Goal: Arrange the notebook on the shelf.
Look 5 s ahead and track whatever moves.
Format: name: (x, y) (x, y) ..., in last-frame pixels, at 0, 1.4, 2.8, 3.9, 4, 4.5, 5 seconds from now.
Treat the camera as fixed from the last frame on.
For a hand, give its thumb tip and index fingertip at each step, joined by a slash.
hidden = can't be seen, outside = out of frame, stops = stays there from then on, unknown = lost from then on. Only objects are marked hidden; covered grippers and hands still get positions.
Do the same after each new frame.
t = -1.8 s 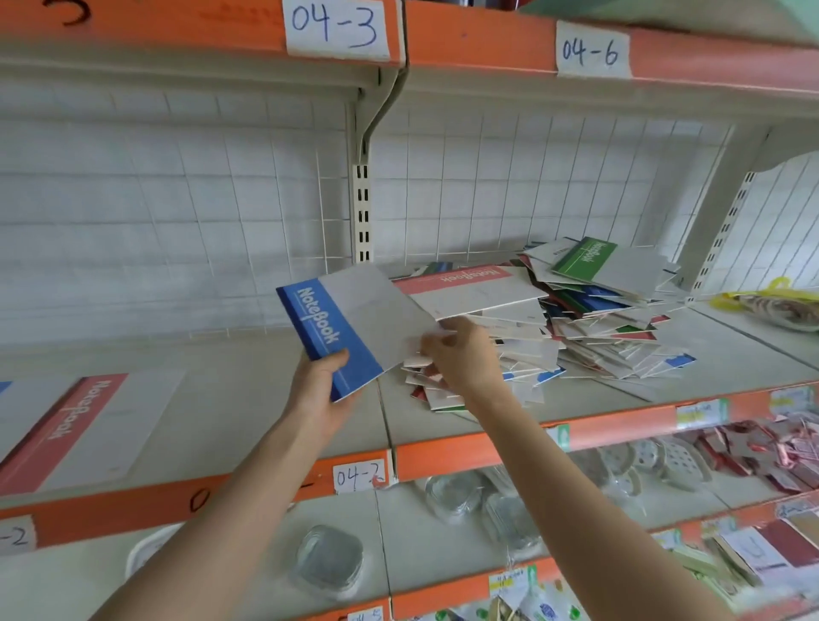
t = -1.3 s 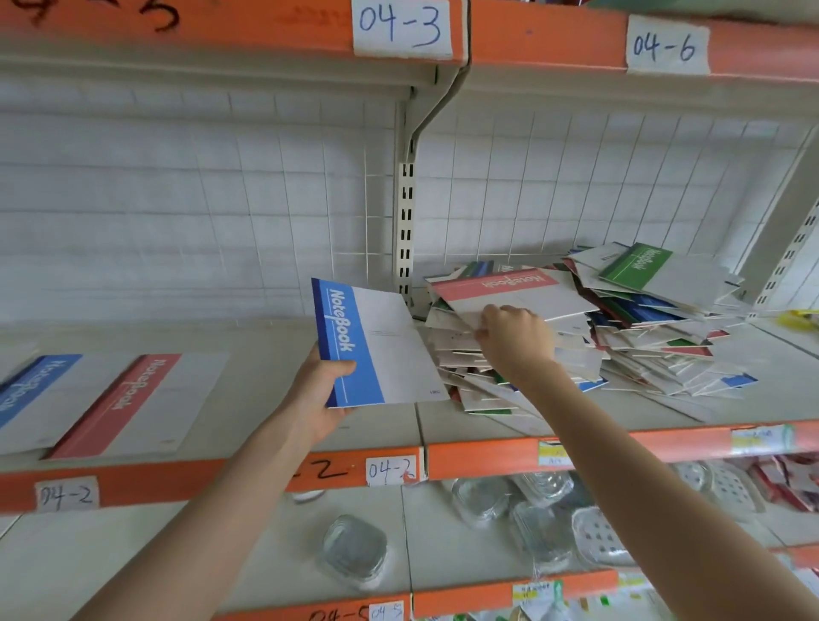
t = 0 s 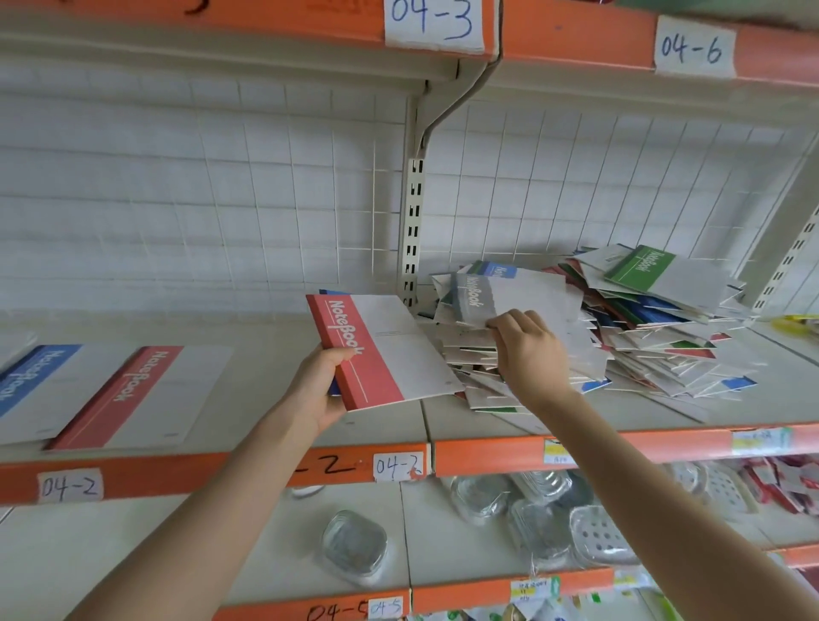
blue and white notebook: (335, 346) (80, 365) (105, 350) (212, 375) (219, 374) (214, 369) (107, 392)
red and white notebook: (384, 350) hidden (65, 374) (274, 376) (302, 384) (317, 393) (317, 393)
gray and white notebook: (514, 300) (72, 385) (220, 377) hidden hidden hidden (199, 390)
red and white notebook: (147, 396) (154, 390) (290, 387) hidden hidden hidden hidden
left hand: (356, 350)/(352, 339) (12, 382)/(21, 372) (37, 367)/(37, 357) (145, 392)/(151, 364) (152, 394)/(158, 361) (134, 392)/(138, 364) (17, 409)/(10, 388)
right hand: (495, 328)/(492, 338) (188, 417)/(197, 400) (241, 385)/(253, 359) (293, 399)/(305, 392) (323, 401)/(341, 395) (234, 364)/(254, 360) (147, 387)/(173, 363)

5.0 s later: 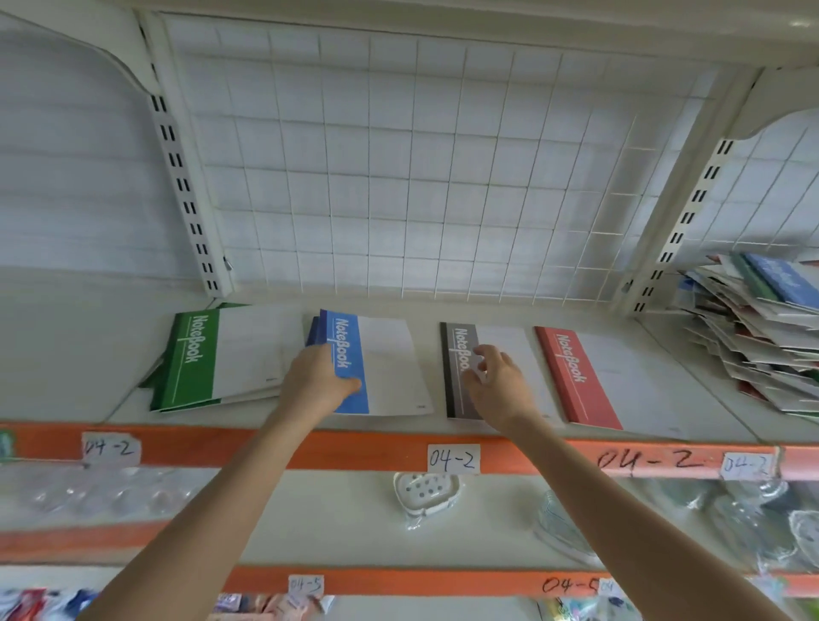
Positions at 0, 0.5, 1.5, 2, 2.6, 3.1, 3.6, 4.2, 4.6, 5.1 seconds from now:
blue and white notebook: (371, 364) (370, 366) (370, 364) (401, 361) stops
blue and white notebook: (791, 282) (791, 282) (791, 282) (791, 282) (803, 291) (695, 317) (650, 325) (684, 332) hidden hidden
green and white notebook: (755, 279) (755, 279) (755, 279) (755, 279) (755, 279) (755, 279) (773, 288) (803, 286) (680, 332) (666, 327)
red and white notebook: hidden hidden hidden hidden hidden hidden hidden hidden outside (814, 276)
left hand: (356, 379)/(339, 359) (386, 390)/(363, 365) (392, 380)/(382, 368) (597, 352)/(574, 337) (776, 316)/(751, 314) (730, 322)/(710, 315) (691, 330)/(666, 318) (714, 314)/(709, 317) (705, 324)/(699, 321) (695, 321)/(686, 316)
right hand: (468, 367)/(474, 344) (467, 371)/(473, 348) (500, 372)/(507, 347) (711, 349)/(717, 330) outside/(816, 312) (813, 352)/(782, 340) (818, 319)/(802, 313) outside (803, 370)/(780, 373) outside

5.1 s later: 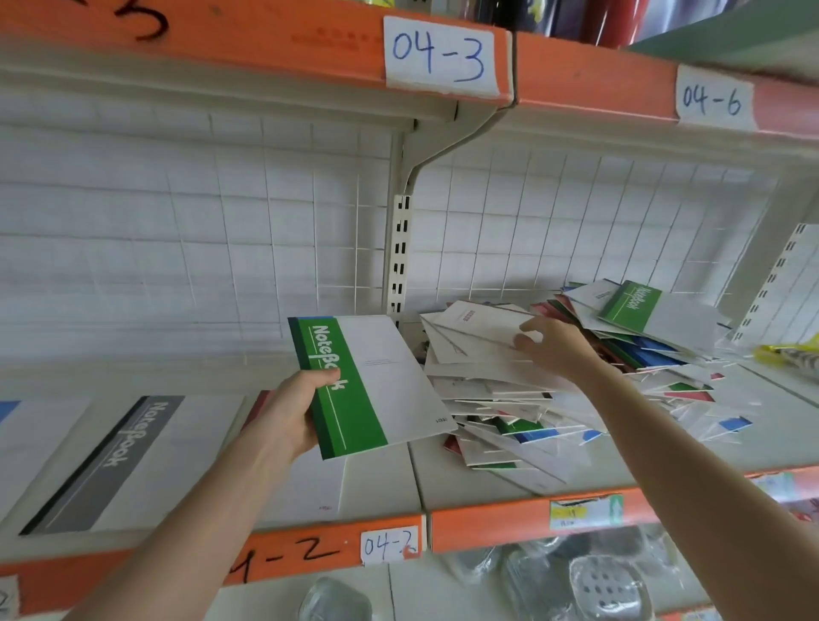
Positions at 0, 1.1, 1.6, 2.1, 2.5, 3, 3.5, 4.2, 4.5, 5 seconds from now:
green and white notebook: (371, 383) (351, 405) (277, 391) (252, 387) (252, 384) (237, 387) (213, 404) outside outside outside
red and white notebook: (486, 323) (453, 284) (367, 419) (346, 414) (348, 411) (302, 429) (232, 413) outside outside outside
green and white notebook: hidden hidden (494, 328) (499, 324) (465, 301) (412, 356) (308, 451) (82, 450) outside outside
left hand: (345, 380)/(350, 374) (326, 394)/(335, 394) (331, 418)/(328, 409) (309, 413)/(309, 403) (317, 410)/(310, 406) (295, 413)/(296, 420) (251, 432)/(267, 453) outside outside outside
right hand: (517, 335)/(519, 328) (528, 279)/(521, 308) (440, 365)/(426, 371) (485, 339)/(486, 336) (509, 286)/(504, 299) (504, 282)/(481, 291) (385, 350)/(379, 366) (121, 446)/(142, 422) (12, 449)/(37, 423) outside

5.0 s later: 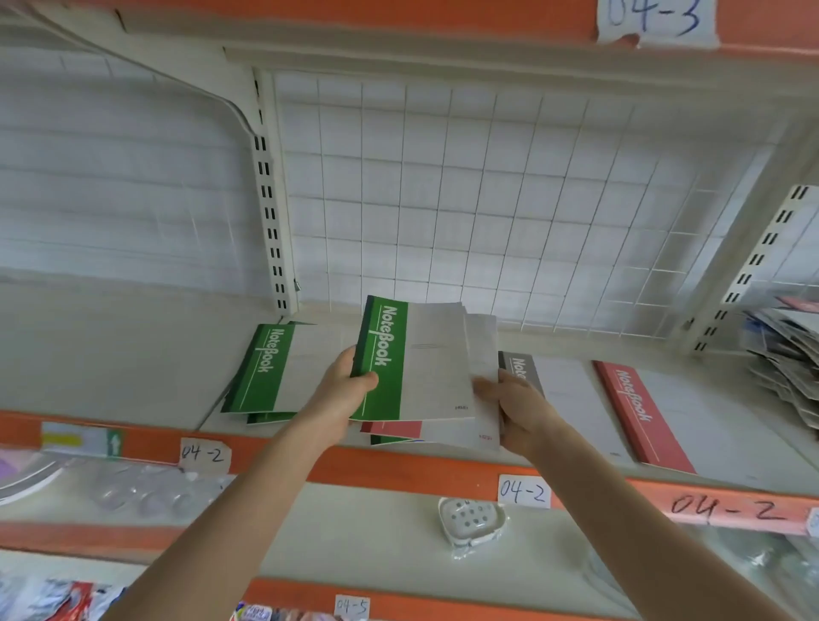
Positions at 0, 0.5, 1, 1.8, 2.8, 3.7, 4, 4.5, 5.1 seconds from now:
blue and white notebook: hidden hidden hidden (526, 359) hidden (453, 376) (442, 390) (434, 387) (434, 387)
green and white notebook: (390, 438) (390, 351) (382, 342) (602, 389) (483, 363) (315, 368) (315, 366) (319, 367) hidden
red and white notebook: (429, 416) (442, 373) (446, 373) (702, 423) (688, 434) stops
green and white notebook: (413, 361) (311, 367) (310, 372) (310, 372) (310, 372) hidden hidden hidden hidden
left hand: (376, 377)/(380, 348) (286, 380)/(273, 372) (384, 349)/(414, 372) (568, 381)/(568, 373) (457, 371)/(444, 342) (293, 366)/(269, 367) (328, 362)/(322, 345) (492, 389)/(476, 361) (760, 374)/(728, 340)
right hand: (468, 384)/(456, 372) (475, 378)/(465, 364) (479, 382)/(466, 367) (753, 429)/(757, 423) (525, 377)/(509, 366) (493, 384)/(487, 365) (462, 401)/(477, 376) (551, 401)/(560, 380) outside

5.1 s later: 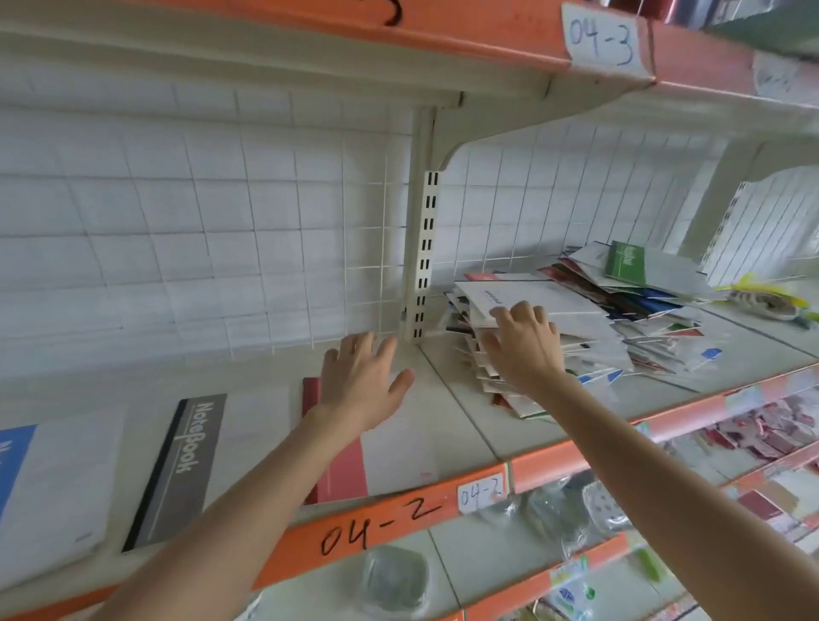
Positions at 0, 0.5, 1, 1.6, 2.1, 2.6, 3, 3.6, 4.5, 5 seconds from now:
blue and white notebook: (525, 300) (522, 297) (455, 285) (414, 335) (406, 345) (371, 337) (360, 335) (363, 321) (352, 331) (359, 330)
gray and white notebook: hidden hidden (587, 307) (540, 314) (509, 255) (434, 346) (425, 349) (410, 370) (379, 358) hidden
red and white notebook: (493, 277) (493, 277) (493, 277) (493, 277) (493, 277) (493, 277) (536, 298) (445, 334) (430, 350) (392, 384)
gray and white notebook: hidden hidden hidden hidden hidden hidden hidden (563, 301) (547, 302) (463, 340)
left hand: (408, 365)/(391, 333) (446, 349)/(423, 328) (440, 325)/(393, 300) (410, 343)/(394, 354) (382, 344)/(391, 342) (394, 342)/(401, 343) (393, 344)/(392, 343) (407, 329)/(404, 331) (399, 349)/(389, 345) (407, 335)/(403, 336)
right hand: (487, 327)/(494, 311) (483, 319)/(491, 310) (496, 281)/(496, 302) (492, 330)/(493, 305) (547, 248)/(553, 270) (488, 307)/(465, 284) (509, 316)/(516, 316) (452, 369)/(440, 358) (525, 315)/(517, 311) (472, 378)/(459, 387)

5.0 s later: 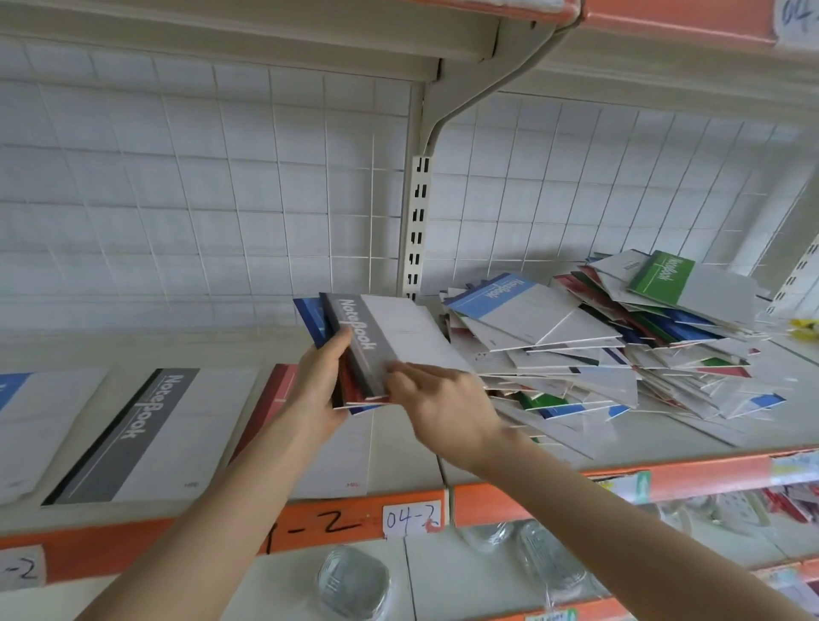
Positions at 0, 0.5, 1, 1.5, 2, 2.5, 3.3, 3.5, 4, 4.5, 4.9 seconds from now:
blue and white notebook: (310, 320) (284, 313) (276, 321) (200, 349) outside outside outside outside outside outside outside
gray and white notebook: hidden hidden hidden (213, 350) outside outside outside outside outside outside outside
red and white notebook: (348, 382) hidden hidden hidden hidden hidden hidden hidden outside outside outside
gray and white notebook: (394, 343) (363, 349) (360, 353) (230, 354) (26, 352) outside outside outside (158, 398) (178, 433) (178, 433)
blue and white notebook: (512, 307) (508, 300) (504, 303) (267, 375) outside outside outside stops
left hand: (359, 332)/(363, 332) (341, 348)/(332, 334) (327, 345)/(323, 338) (258, 365)/(258, 366) (49, 372)/(64, 370) outside outside outside outside/(8, 411) outside (11, 422)/(19, 396)
right hand: (414, 388)/(402, 395) (488, 319)/(504, 318) (519, 330)/(516, 339) (327, 401)/(327, 399) (172, 386)/(175, 387) (62, 412)/(40, 405) outside/(17, 413) outside (168, 439)/(189, 424) (205, 447)/(230, 435) (181, 416)/(175, 437)

